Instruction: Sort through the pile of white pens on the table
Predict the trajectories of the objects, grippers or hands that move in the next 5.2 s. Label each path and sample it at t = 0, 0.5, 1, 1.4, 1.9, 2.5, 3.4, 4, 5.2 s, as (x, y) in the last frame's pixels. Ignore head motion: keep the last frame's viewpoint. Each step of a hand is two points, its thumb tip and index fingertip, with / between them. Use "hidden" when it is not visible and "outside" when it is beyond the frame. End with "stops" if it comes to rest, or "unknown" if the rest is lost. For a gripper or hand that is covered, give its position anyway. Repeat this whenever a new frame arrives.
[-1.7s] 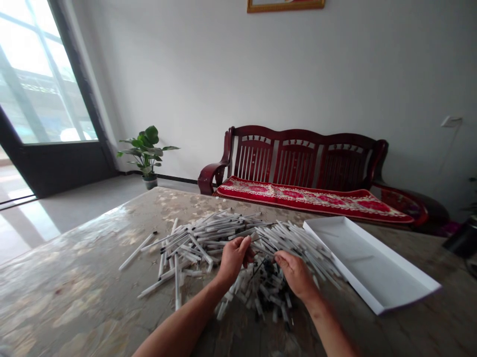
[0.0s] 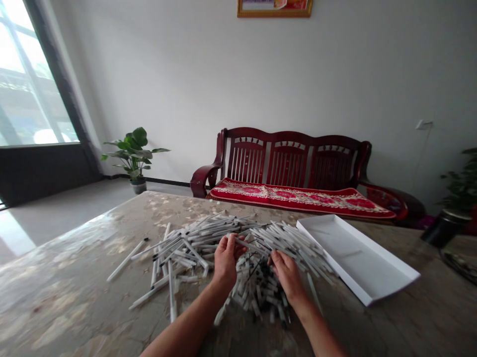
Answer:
white shallow box tray: (354, 258) (354, 258) (354, 258) (354, 258) (354, 258) (354, 258) (354, 258) (354, 258) (370, 276)
left hand: (236, 232)/(235, 237) (223, 228)/(223, 232) (267, 255)/(269, 250) (269, 264)/(269, 273) (276, 273)/(278, 285) (266, 258)/(262, 245) (262, 280)/(265, 257) (265, 283)/(267, 282) (246, 256)/(250, 258)
right hand: (272, 249)/(270, 265) (283, 249)/(279, 256) (267, 251)/(267, 262) (275, 247)/(271, 258) (299, 239)/(290, 247) unknown

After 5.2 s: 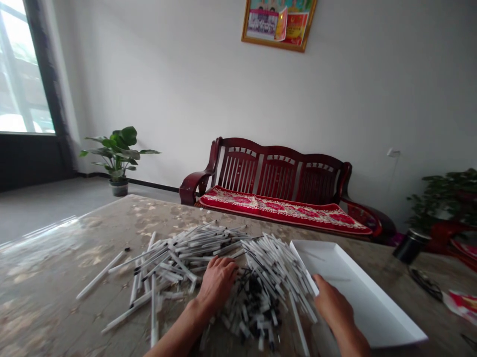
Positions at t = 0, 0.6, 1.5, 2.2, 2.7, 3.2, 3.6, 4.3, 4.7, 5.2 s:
left hand: (235, 270)/(240, 272) (234, 268)/(237, 270) (233, 269)/(237, 271) (232, 268)/(236, 270) (207, 242)/(212, 239) (204, 296)/(213, 288) (211, 286)/(214, 286) (223, 271)/(228, 271) (232, 276)/(234, 278) (238, 277)/(242, 276)
right hand: (326, 295)/(312, 280) (281, 265)/(279, 250) (289, 267)/(280, 242) (331, 278)/(315, 270) (299, 257)/(292, 246) (307, 315)/(291, 297) (299, 318)/(287, 309) (260, 299)/(253, 293) (266, 275)/(259, 277) (265, 268)/(265, 283)

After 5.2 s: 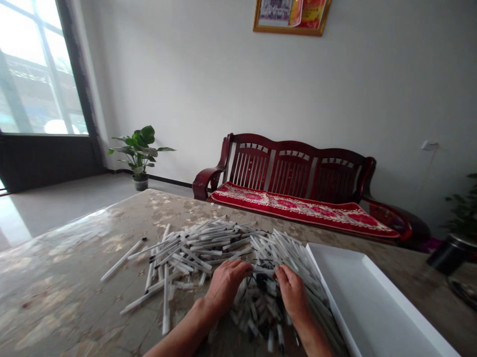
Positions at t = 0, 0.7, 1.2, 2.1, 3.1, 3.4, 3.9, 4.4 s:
left hand: (248, 273)/(252, 272) (247, 273)/(250, 271) (243, 267)/(244, 268) (243, 268)/(244, 269) (242, 265)/(244, 268) (242, 264)/(242, 266) (229, 251)/(232, 252) (232, 255)/(235, 252)
right hand: (275, 266)/(275, 281) (274, 266)/(274, 280) (274, 265)/(270, 270) (276, 265)/(271, 273) (274, 267)/(271, 267) (278, 268)/(276, 264) (289, 266)/(288, 260) (289, 267)/(284, 264)

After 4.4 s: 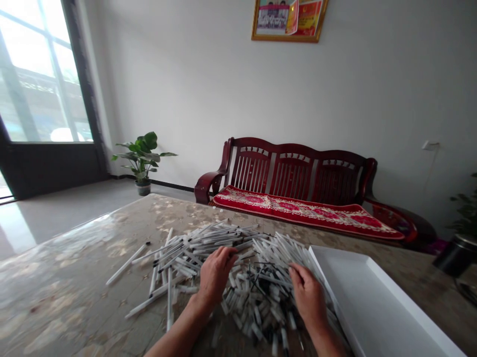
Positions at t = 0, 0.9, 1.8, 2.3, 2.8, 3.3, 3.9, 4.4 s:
white pen: hidden hidden (263, 277) (243, 252) (250, 262) (254, 264) stops
left hand: (235, 258)/(237, 256) (238, 261)/(238, 261) (258, 279)/(263, 281) (243, 249)/(240, 249) (249, 257)/(243, 258) stops
right hand: (292, 269)/(287, 267) (288, 276)/(280, 271) (274, 275)/(270, 283) (279, 274)/(271, 273) (278, 275)/(273, 284) (279, 270)/(274, 284) (278, 272)/(274, 274) (277, 273)/(274, 269)

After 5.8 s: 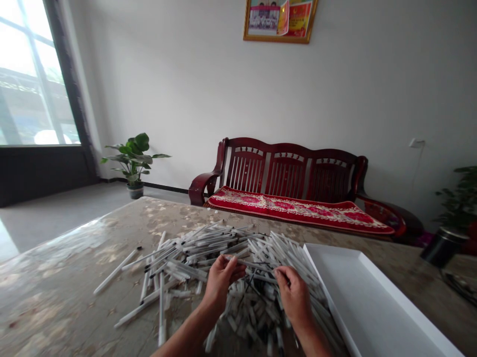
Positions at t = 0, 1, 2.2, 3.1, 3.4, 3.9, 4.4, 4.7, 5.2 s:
white pen: (247, 264) (256, 275) hidden hidden hidden hidden hidden hidden hidden
white pen: hidden hidden (263, 280) (240, 263) (245, 269) (243, 269) (244, 269) (245, 269) (238, 264)
left hand: (239, 255)/(232, 261) (252, 267)/(245, 266) (249, 280)/(254, 277) (247, 263)/(243, 262) (253, 270)/(251, 271) (250, 266)/(247, 270) (251, 266)/(246, 268) (251, 267)/(246, 269) (245, 260)/(240, 267)
right hand: (278, 270)/(274, 273) (273, 275)/(268, 272) (278, 272)/(267, 279) (273, 273)/(266, 282) (266, 275)/(266, 294) (268, 273)/(263, 285) (266, 273)/(263, 284) (269, 271)/(263, 284) (268, 275)/(265, 269)

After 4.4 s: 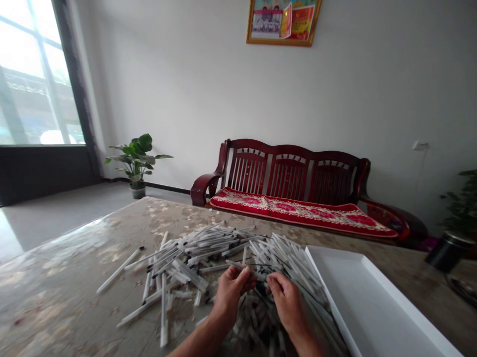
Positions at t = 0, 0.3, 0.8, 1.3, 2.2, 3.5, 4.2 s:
white pen: (245, 271) (246, 271) (239, 266) (225, 257) hidden hidden hidden
white pen: hidden hidden hidden hidden hidden (247, 268) (238, 263)
left hand: (252, 267)/(247, 270) (253, 268)/(248, 270) (246, 261)/(242, 269) (232, 251)/(228, 259) (236, 265)/(237, 258) (249, 265)/(245, 265) (240, 257)/(239, 263)
right hand: (268, 275)/(265, 286) (270, 273)/(265, 286) (269, 277)/(267, 271) (287, 270)/(285, 271) (292, 270)/(291, 269) (274, 278)/(266, 289) (272, 277)/(269, 269)

